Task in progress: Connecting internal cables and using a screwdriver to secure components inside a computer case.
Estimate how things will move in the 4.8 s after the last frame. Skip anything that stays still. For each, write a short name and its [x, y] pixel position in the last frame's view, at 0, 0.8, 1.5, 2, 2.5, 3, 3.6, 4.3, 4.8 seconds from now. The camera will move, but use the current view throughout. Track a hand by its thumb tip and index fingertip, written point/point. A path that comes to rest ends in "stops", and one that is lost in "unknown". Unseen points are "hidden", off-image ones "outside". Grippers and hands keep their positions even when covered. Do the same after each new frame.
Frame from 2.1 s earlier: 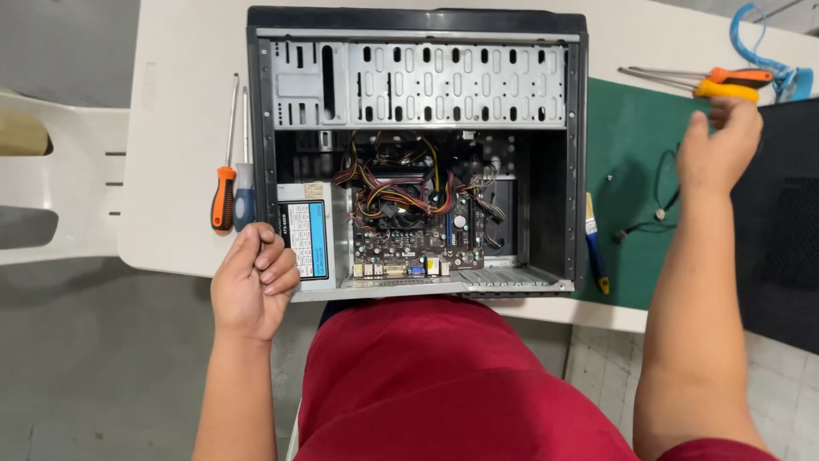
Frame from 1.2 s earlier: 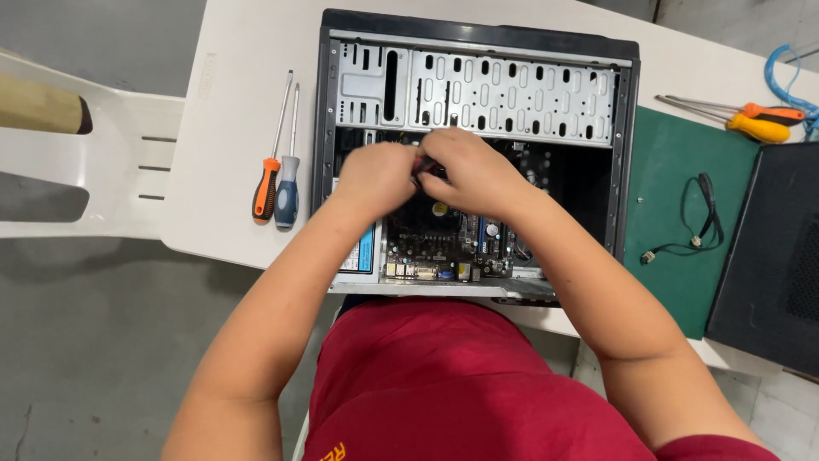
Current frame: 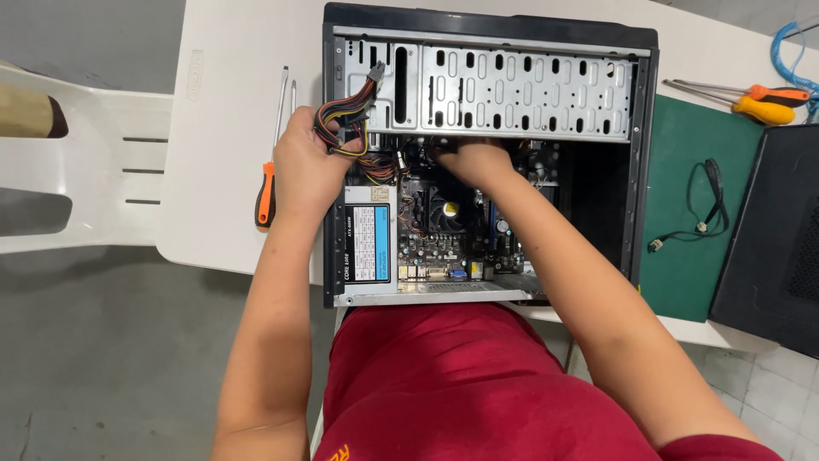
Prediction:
multicolored power cable bundle: [347, 125] [349, 126] [347, 126] [345, 125] [383, 146] [377, 139] [368, 128] [349, 122] [346, 131]
left hand: [366, 136]/[334, 129] [366, 137]/[336, 132] [365, 134]/[334, 130] [363, 134]/[332, 132] [379, 167]/[351, 139] [376, 164]/[358, 140] [381, 149]/[343, 125] [379, 143]/[328, 111] [366, 145]/[335, 119]
right hand: [442, 166]/[458, 158] [406, 183]/[401, 174] [465, 169]/[472, 183] [428, 181]/[446, 167] [409, 192]/[403, 168] [388, 194]/[384, 174] [444, 186]/[443, 164] [369, 164]/[358, 151] [372, 166]/[365, 158]

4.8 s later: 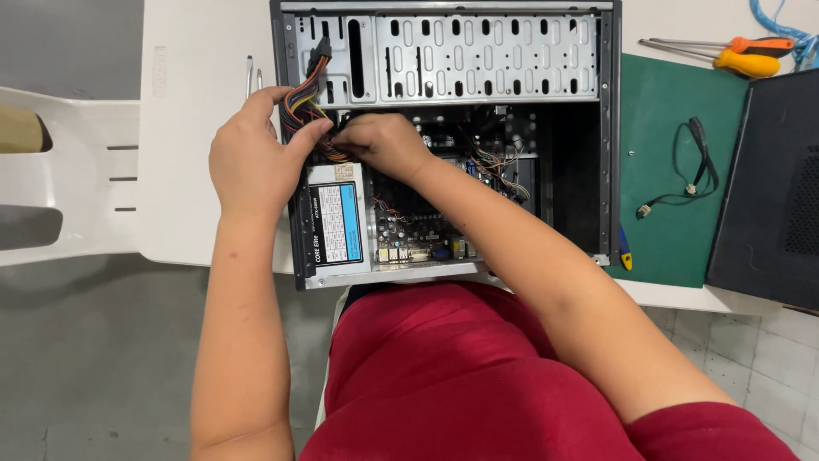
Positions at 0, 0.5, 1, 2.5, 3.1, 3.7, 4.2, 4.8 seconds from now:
open black computer case: [450, 128] [450, 128] [450, 128] [426, 105] [454, 136] stops
multicolored power cable bundle: [307, 111] [300, 122] [332, 114] [391, 118] stops
orange and black screwdriver: hidden hidden hidden hidden [571, 325] [535, 329] [532, 327] [525, 323]
left hand: [324, 121]/[291, 97] [296, 109]/[271, 117] [321, 98]/[285, 94] [399, 229]/[433, 192] [419, 237]/[434, 193] [429, 244]/[432, 191] [423, 246]/[423, 194] [420, 242]/[417, 195]
right hand: [342, 147]/[333, 140] [383, 169]/[389, 151] [383, 149]/[382, 148] [589, 215]/[590, 216] [586, 349]/[576, 326] [555, 356]/[546, 330] [552, 352]/[542, 326] [545, 347]/[536, 323]

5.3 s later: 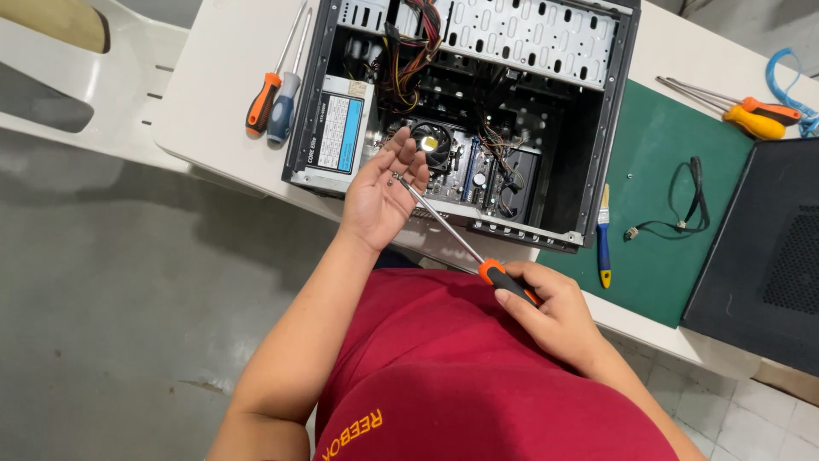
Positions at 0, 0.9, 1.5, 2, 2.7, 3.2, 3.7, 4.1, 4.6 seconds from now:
open black computer case: [461, 82] [470, 77] [447, 82] [431, 162] stops
orange and black screwdriver: [489, 269] [462, 273] [421, 291] [408, 303] [387, 286] [383, 278] [385, 283] [394, 301] [414, 291]
left hand: [392, 155]/[405, 133] [307, 111]/[303, 92] [332, 134]/[341, 127] [341, 135]/[361, 105] [320, 107]/[338, 110] [333, 105]/[341, 99] unknown
right hand: [502, 289]/[496, 275] [474, 292]/[469, 280] [425, 313]/[424, 299] [410, 324]/[411, 314] [387, 304]/[389, 296] [382, 292]/[385, 287] [385, 298]/[384, 292] [400, 317]/[396, 308] [424, 308]/[418, 301]

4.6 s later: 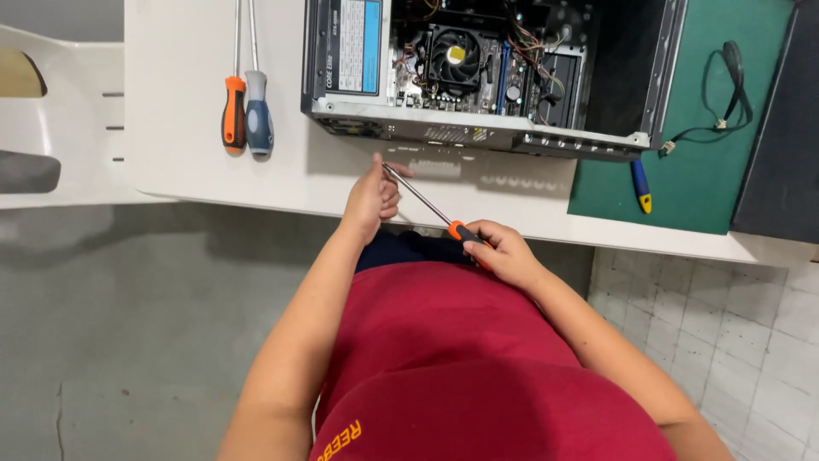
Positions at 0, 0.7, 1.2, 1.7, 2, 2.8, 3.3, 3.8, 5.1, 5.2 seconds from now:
orange and black screwdriver: [456, 229] [481, 232] [482, 232] [480, 231] [476, 234] [482, 236] [486, 236] [490, 235] [483, 242] [480, 242]
handful of small screws: hidden hidden hidden [399, 173] [399, 177] [404, 180] [407, 183] [410, 183] [401, 197] [396, 198]
left hand: [376, 155]/[411, 173] [381, 160]/[370, 154] [377, 150]/[377, 165] [392, 160]/[411, 146] [392, 170]/[414, 147] [401, 173]/[420, 146] [406, 179]/[428, 153] [412, 174]/[431, 149] [399, 175]/[412, 173] [397, 176]/[409, 173]
right hand: [469, 245]/[461, 239] [493, 247]/[487, 242] [495, 248]/[489, 243] [491, 247]/[485, 240] [488, 249]/[482, 240] [492, 250]/[490, 239] [496, 251]/[493, 241] [503, 250]/[498, 240] [495, 259]/[489, 252] [490, 259]/[485, 251]

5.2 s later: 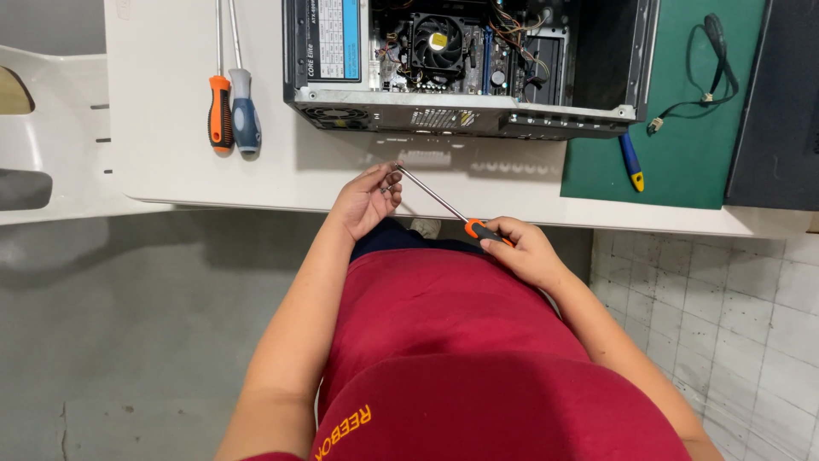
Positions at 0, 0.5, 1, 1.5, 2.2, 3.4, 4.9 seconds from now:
orange and black screwdriver: [472, 227] [440, 219] [411, 220] [407, 218] [406, 215] [384, 221] [386, 225]
left hand: [386, 167]/[398, 163] [327, 88]/[339, 115] outside/[341, 17] [351, 3]/[345, 18] [351, 4]/[339, 21] [355, 37]/[363, 18] outside
right hand: [484, 243]/[479, 236] [445, 235]/[443, 227] [411, 235]/[412, 225] [405, 233]/[408, 225] [405, 230]/[406, 223] [378, 228]/[381, 231] [384, 230]/[383, 241]

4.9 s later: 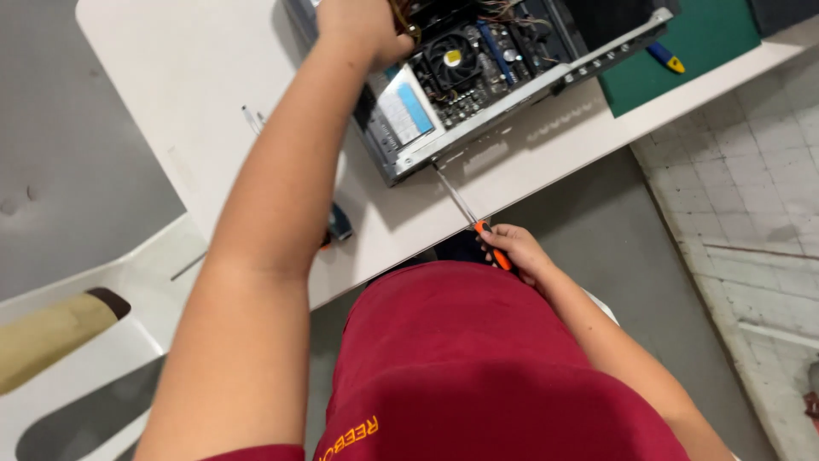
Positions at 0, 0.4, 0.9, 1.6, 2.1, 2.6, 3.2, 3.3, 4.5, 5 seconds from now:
orange and black screwdriver: [481, 228] [473, 234] [468, 235] [470, 232] [469, 234] [471, 234] [465, 234] [464, 235] stops
left hand: [405, 36]/[384, 24] [401, 67]/[384, 70] [362, 93]/[370, 97] [392, 79]/[374, 99] [381, 85]/[372, 92] [380, 87]/[376, 95] [377, 80]/[380, 90] [383, 80]/[381, 89] [398, 80]/[376, 84] [396, 80]/[379, 81]
right hand: [482, 233]/[487, 243] [471, 241]/[474, 248] [470, 244]/[469, 247] [469, 240]/[470, 245] [468, 239]/[464, 246] [480, 233]/[473, 246] [471, 230]/[458, 246] [469, 229]/[464, 242] [468, 232]/[450, 241] [462, 246]/[463, 249]

